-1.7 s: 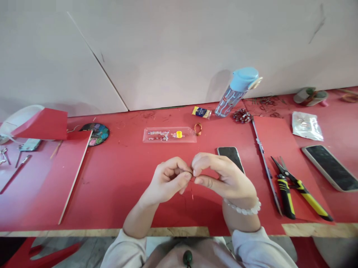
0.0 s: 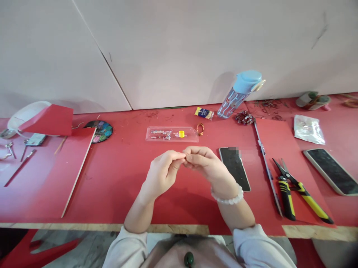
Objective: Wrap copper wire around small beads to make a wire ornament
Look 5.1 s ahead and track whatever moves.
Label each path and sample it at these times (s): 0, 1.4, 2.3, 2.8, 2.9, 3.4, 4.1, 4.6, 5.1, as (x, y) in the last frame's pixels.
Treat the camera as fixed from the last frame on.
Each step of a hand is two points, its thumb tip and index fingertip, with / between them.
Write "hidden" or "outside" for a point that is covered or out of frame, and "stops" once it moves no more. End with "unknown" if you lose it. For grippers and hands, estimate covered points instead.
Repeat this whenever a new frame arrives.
thin red copper wire with small beads: (186, 158) (187, 157) (191, 160) (194, 164) (194, 164) (191, 154) (180, 152) (182, 154) (182, 154)
left hand: (183, 160)/(187, 160) (184, 158)/(185, 157) (189, 166)/(189, 160) (191, 167)/(195, 162) (190, 168)/(195, 163) (183, 161)/(192, 155) (178, 158)/(183, 146) (181, 160)/(185, 154) (180, 157)/(181, 159)
right hand: (184, 157)/(189, 165) (191, 165)/(190, 163) (197, 161)/(198, 156) (195, 164)/(194, 168) (194, 165)/(195, 170) (191, 158)/(196, 164) (187, 150)/(180, 153) (187, 155)/(183, 156) (186, 153)/(182, 156)

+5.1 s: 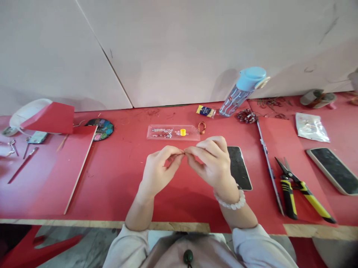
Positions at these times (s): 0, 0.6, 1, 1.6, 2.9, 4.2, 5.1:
thin red copper wire with small beads: (184, 153) (185, 154) (186, 153) (187, 154) (185, 153) (193, 168) (189, 157)
left hand: (182, 155)/(182, 157) (183, 158)/(182, 155) (183, 155)/(186, 157) (186, 153)/(188, 151) (179, 154)/(183, 154) (189, 167)/(193, 169) (182, 160)/(185, 160)
right hand: (188, 151)/(184, 154) (193, 153)/(184, 156) (194, 154)/(188, 159) (194, 156)/(188, 158) (194, 153)/(186, 153) (190, 167)/(198, 175) (193, 155)/(188, 160)

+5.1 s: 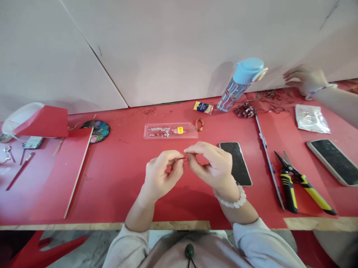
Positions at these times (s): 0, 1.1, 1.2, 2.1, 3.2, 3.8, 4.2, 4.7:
thin red copper wire with small beads: (185, 157) (184, 160) (185, 159) (181, 158) (184, 172) (187, 169) (186, 170) (190, 163)
left hand: (178, 160)/(182, 160) (178, 160)/(177, 164) (178, 160)/(179, 163) (175, 156)/(178, 156) (180, 177)/(187, 176) (183, 177)/(190, 172) (183, 175)/(189, 171) (185, 166)/(190, 165)
right hand: (190, 154)/(184, 160) (185, 156)/(189, 157) (186, 155)/(190, 156) (187, 166)/(181, 173) (186, 173)/(184, 169) (193, 167)/(184, 173) (193, 170)/(186, 175) (195, 166)/(190, 171)

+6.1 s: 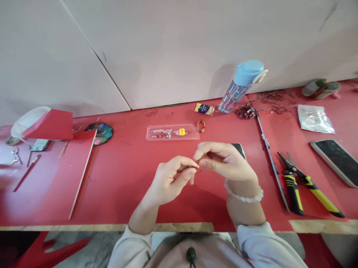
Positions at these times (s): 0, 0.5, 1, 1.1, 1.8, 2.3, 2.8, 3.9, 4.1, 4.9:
thin red copper wire with small beads: (198, 167) (194, 162) (192, 158) (190, 158) (188, 156) (186, 157) (186, 158) (194, 166) (195, 166) (189, 160)
left hand: (195, 168)/(197, 172) (190, 163)/(191, 165) (186, 160)/(188, 161) (185, 159)/(185, 162) (184, 158)/(186, 161) (181, 157)/(183, 156) (182, 157)/(183, 156) (189, 169)/(195, 164) (190, 170)/(196, 164) (185, 165)/(189, 161)
right hand: (196, 161)/(197, 166) (195, 156)/(197, 160) (191, 153)/(193, 155) (191, 152)/(193, 155) (190, 150)/(190, 151) (188, 160)/(184, 162) (189, 161)/(185, 166) (195, 168)/(203, 176) (196, 170)/(206, 178) (190, 162)/(189, 166)

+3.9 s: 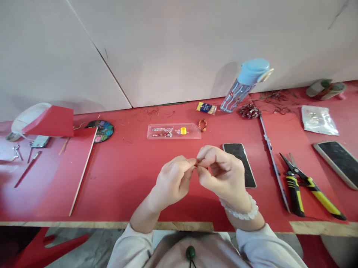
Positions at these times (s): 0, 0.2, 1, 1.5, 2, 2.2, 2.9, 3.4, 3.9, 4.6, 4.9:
thin red copper wire with small beads: (196, 165) (196, 165) (190, 160) (191, 162) (186, 158) (186, 157) (199, 161) (197, 159) (192, 158) (188, 158) (187, 155)
left hand: (191, 168)/(197, 164) (192, 170)/(198, 163) (186, 165)/(190, 160) (187, 163)/(187, 160) (181, 159)/(182, 158) (183, 158)/(182, 155) (193, 163)/(199, 164) (191, 163)/(197, 165) (186, 161)/(189, 165) (184, 160)/(186, 159) (183, 159)/(183, 159)
right hand: (197, 168)/(205, 176) (198, 169)/(207, 178) (192, 162)/(191, 166) (193, 158)/(191, 165) (189, 162)/(185, 155) (188, 166)/(182, 169) (198, 154)/(202, 155) (200, 147)/(200, 150) (195, 150)/(198, 143) (186, 153)/(189, 153) (187, 152)/(188, 151)

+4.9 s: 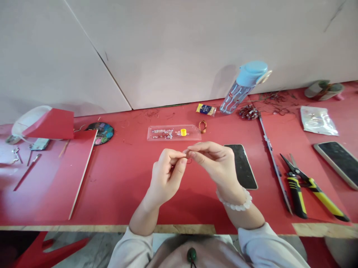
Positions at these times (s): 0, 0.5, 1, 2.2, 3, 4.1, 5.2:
thin red copper wire with small beads: (188, 157) (189, 159) (188, 158) (192, 160) (193, 160) (193, 163) (196, 160)
left hand: (184, 160)/(184, 160) (185, 161)/(185, 162) (185, 159)/(185, 160) (188, 163)/(188, 163) (188, 161)/(187, 161) (188, 162)/(189, 161) (188, 161)/(194, 164)
right hand: (187, 153)/(188, 153) (189, 156)/(194, 154) (190, 161)/(191, 154) (201, 160)/(190, 160) (196, 165)/(192, 161) (194, 159)/(193, 166) (196, 153)/(203, 159)

